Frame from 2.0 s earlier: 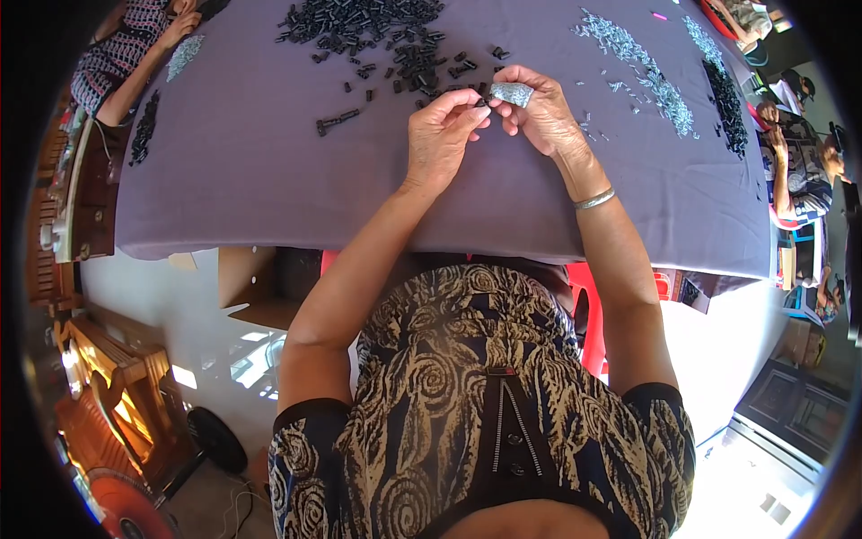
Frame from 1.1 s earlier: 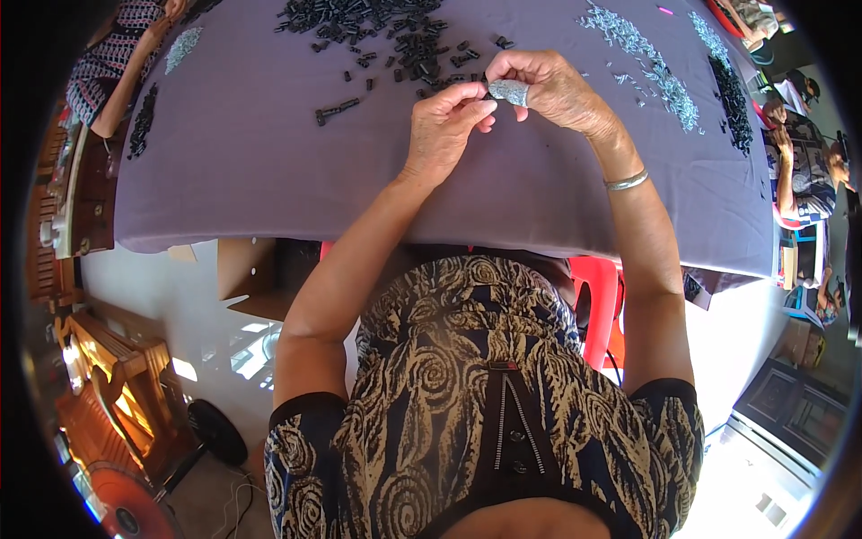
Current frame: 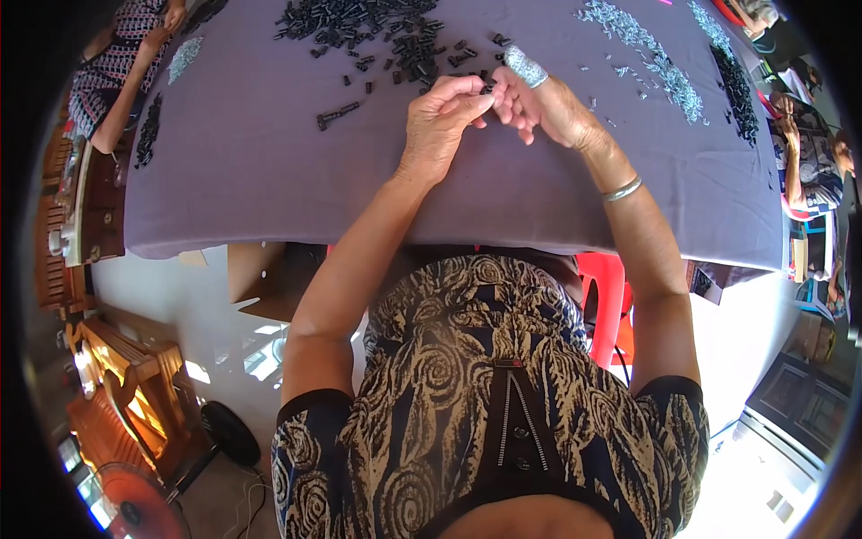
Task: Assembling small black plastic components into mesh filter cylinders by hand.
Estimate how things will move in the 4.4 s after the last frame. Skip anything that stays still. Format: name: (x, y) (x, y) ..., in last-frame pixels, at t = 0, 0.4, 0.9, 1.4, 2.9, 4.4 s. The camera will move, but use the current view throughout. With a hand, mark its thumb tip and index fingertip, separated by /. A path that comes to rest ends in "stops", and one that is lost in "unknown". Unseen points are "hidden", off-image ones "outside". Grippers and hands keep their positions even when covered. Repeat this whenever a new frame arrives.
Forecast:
small black plastic filter cylinder: (486, 89) hidden hidden hidden hidden (349, 120)
left hand: (487, 100)/(486, 87) (489, 101)/(487, 84) (496, 95)/(503, 86) (497, 101)/(497, 85) (420, 100)/(426, 83) (472, 98)/(472, 76)
right hand: (512, 53)/(499, 101) (488, 68)/(487, 106) (499, 79)/(492, 122) (497, 81)/(488, 119) (562, 47)/(557, 57) (484, 89)/(483, 84)

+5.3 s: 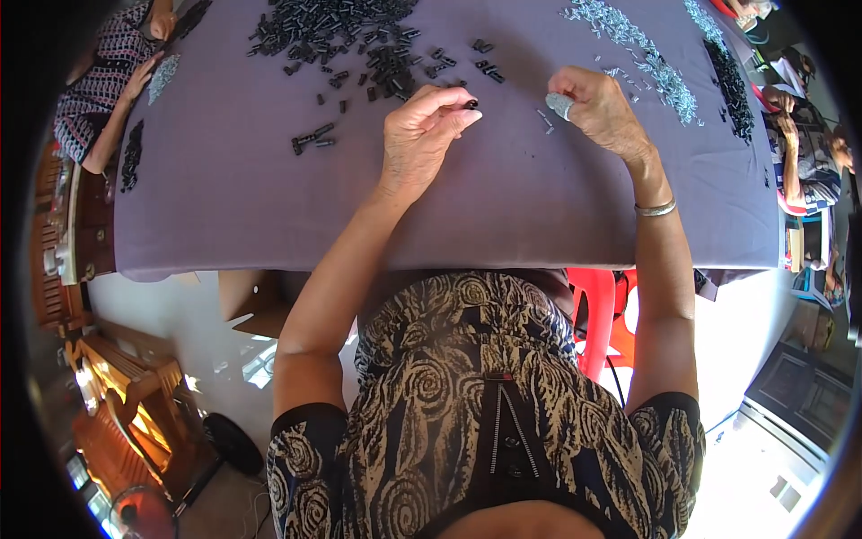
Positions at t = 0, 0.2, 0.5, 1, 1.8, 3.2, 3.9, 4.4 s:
small black plastic filter cylinder: (470, 104) (472, 105) (464, 98) (461, 97) (397, 68) (467, 100) (465, 108) (470, 100)
left hand: (475, 117)/(474, 97) (476, 117)/(474, 99) (465, 110)/(463, 92) (466, 108)/(461, 93) (402, 76)/(393, 61) (468, 114)/(468, 99) (465, 117)/(472, 112) (467, 116)/(469, 98)
right hand: (565, 104)/(559, 98) (516, 90)/(509, 87) (481, 85)/(463, 75) (478, 90)/(464, 80) (450, 129)/(437, 115) (483, 95)/(465, 84) (473, 107)/(463, 94) (498, 68)/(482, 98)

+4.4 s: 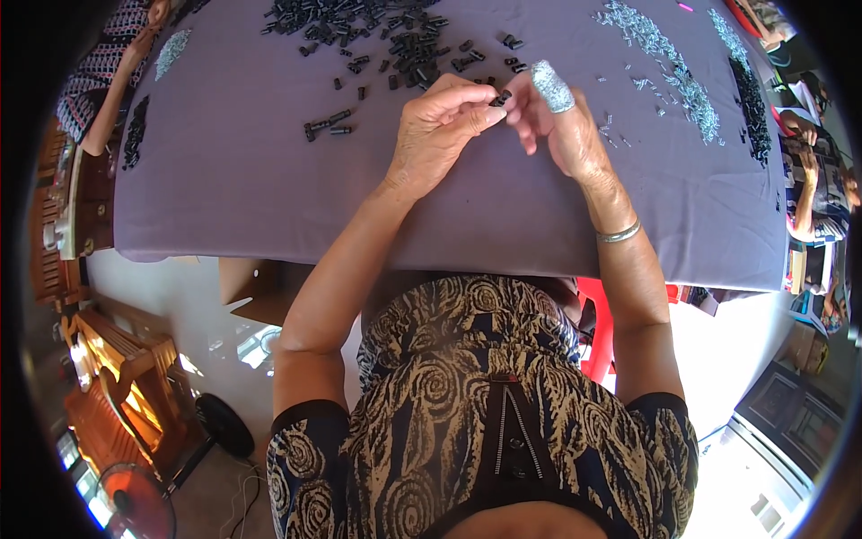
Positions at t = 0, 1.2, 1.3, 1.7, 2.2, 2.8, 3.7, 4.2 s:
small black plastic filter cylinder: (500, 98) hidden hidden (447, 83) (310, 114) hidden hidden hidden
left hand: (495, 115)/(498, 97) (504, 121)/(505, 95) (512, 122)/(511, 96) (433, 100)/(435, 81) (327, 111)/(317, 98) (395, 86)/(393, 71) (519, 131)/(523, 116) (512, 124)/(511, 107)
right hand: (534, 69)/(511, 97) (503, 97)/(492, 135) (511, 96)/(495, 133) (512, 88)/(514, 134) (557, 62)/(562, 94) (563, 58)/(566, 86) (563, 115)/(568, 108) (529, 100)/(517, 93)

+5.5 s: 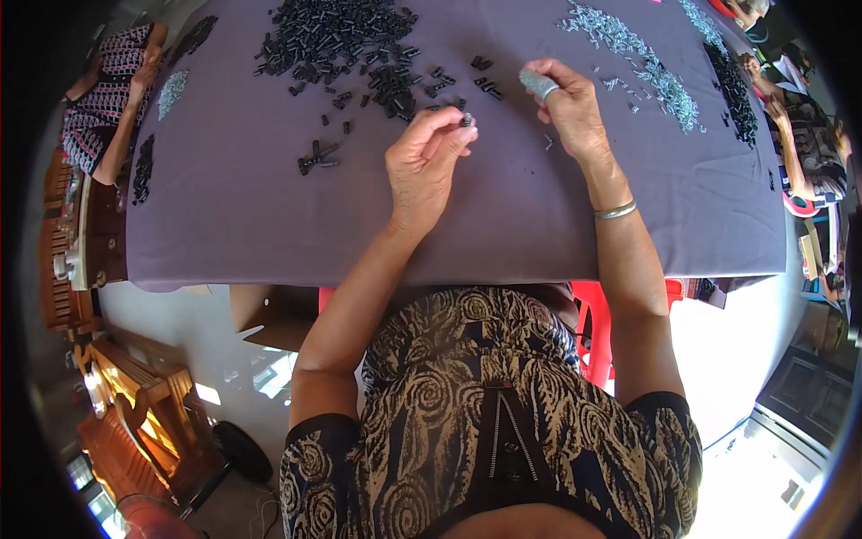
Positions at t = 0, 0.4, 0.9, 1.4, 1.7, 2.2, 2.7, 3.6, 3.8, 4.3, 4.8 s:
small black plastic filter cylinder: (466, 120) (459, 116) (444, 112) (466, 123) (467, 122) (470, 122) (472, 125) (476, 119) (473, 125) (470, 130) (468, 135)
left hand: (471, 133)/(469, 118) (466, 130)/(461, 114) (452, 121)/(448, 101) (472, 133)/(468, 115) (474, 131)/(470, 116) (474, 132)/(470, 119) (475, 136)/(474, 123) (480, 135)/(476, 113) (478, 136)/(476, 114) (478, 136)/(488, 120) (481, 141)/(478, 121)
right hand: (529, 76)/(523, 77) (521, 98)/(506, 80) (517, 93)/(508, 77) (488, 79)/(477, 71) (489, 79)/(476, 75) (485, 106)/(474, 101) (486, 116)/(471, 108) (491, 94)/(485, 140) (482, 105)/(479, 141) (479, 115)/(466, 147) (482, 106)/(470, 146)

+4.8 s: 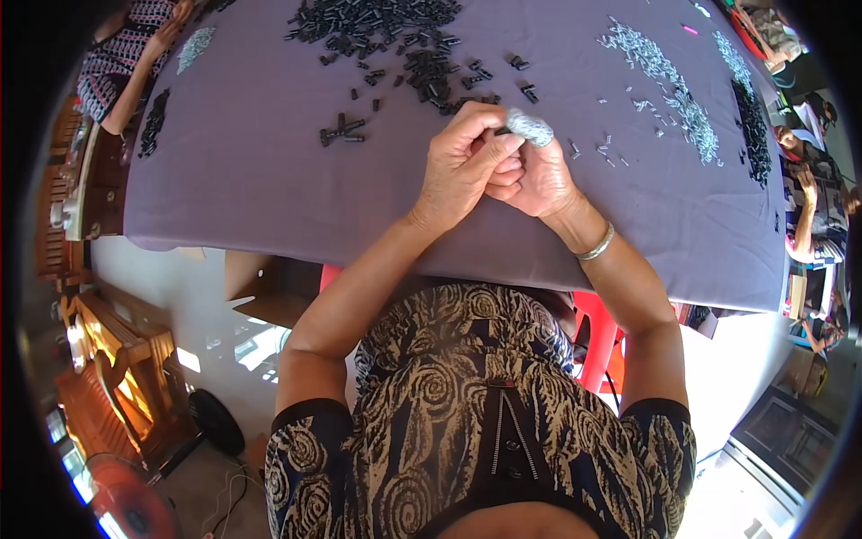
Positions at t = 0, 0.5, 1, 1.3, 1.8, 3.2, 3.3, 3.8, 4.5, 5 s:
small black plastic filter cylinder: (502, 131) (349, 124) hidden hidden hidden hidden hidden hidden hidden hidden
small black plastic filter cylinder: (529, 93) (529, 93) (528, 88) (519, 98) (493, 93) (528, 123) (529, 127) (561, 170) (490, 99) (504, 109)
left hand: (515, 139)/(515, 119) (361, 129)/(354, 115) (440, 125)/(438, 103) (504, 122)/(503, 107) (489, 98)/(488, 88) (528, 135)/(528, 120) (530, 138)/(530, 123) (554, 176)/(563, 163) (498, 108)/(495, 94) (509, 118)/(505, 104)
right hand: (521, 105)/(502, 143) (582, 67)/(572, 89) (533, 102)/(542, 98) (521, 106)/(529, 98) (543, 96)/(544, 83) (540, 118)/(535, 113) (541, 122)/(538, 118) (556, 102)/(548, 101) (499, 103)/(501, 97) (527, 90)/(519, 84)

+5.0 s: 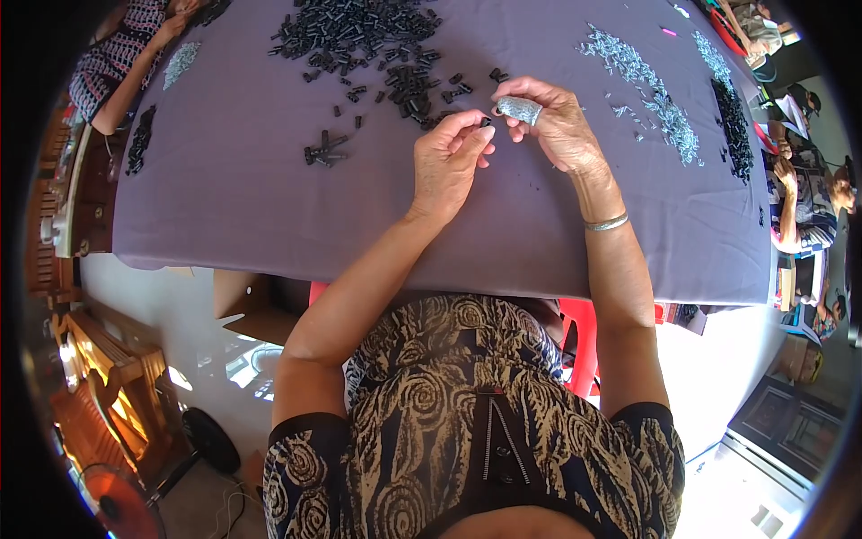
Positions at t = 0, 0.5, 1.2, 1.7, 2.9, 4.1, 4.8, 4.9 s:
small black plastic filter cylinder: (485, 123) (489, 123) (489, 119) (488, 122) (490, 116) hidden (300, 144) (299, 144)
left hand: (490, 131)/(486, 117) (492, 135)/(490, 120) (489, 129)/(490, 115) (489, 131)/(493, 120) (492, 132)/(489, 113) (472, 105)/(482, 101) (309, 137)/(306, 129) (306, 136)/(304, 129)
right hand: (507, 103)/(499, 97) (497, 113)/(492, 109) (500, 110)/(493, 109) (498, 115)/(490, 111) (502, 86)/(496, 133) (495, 93)/(495, 133) (508, 79)/(502, 127) (509, 79)/(504, 128)

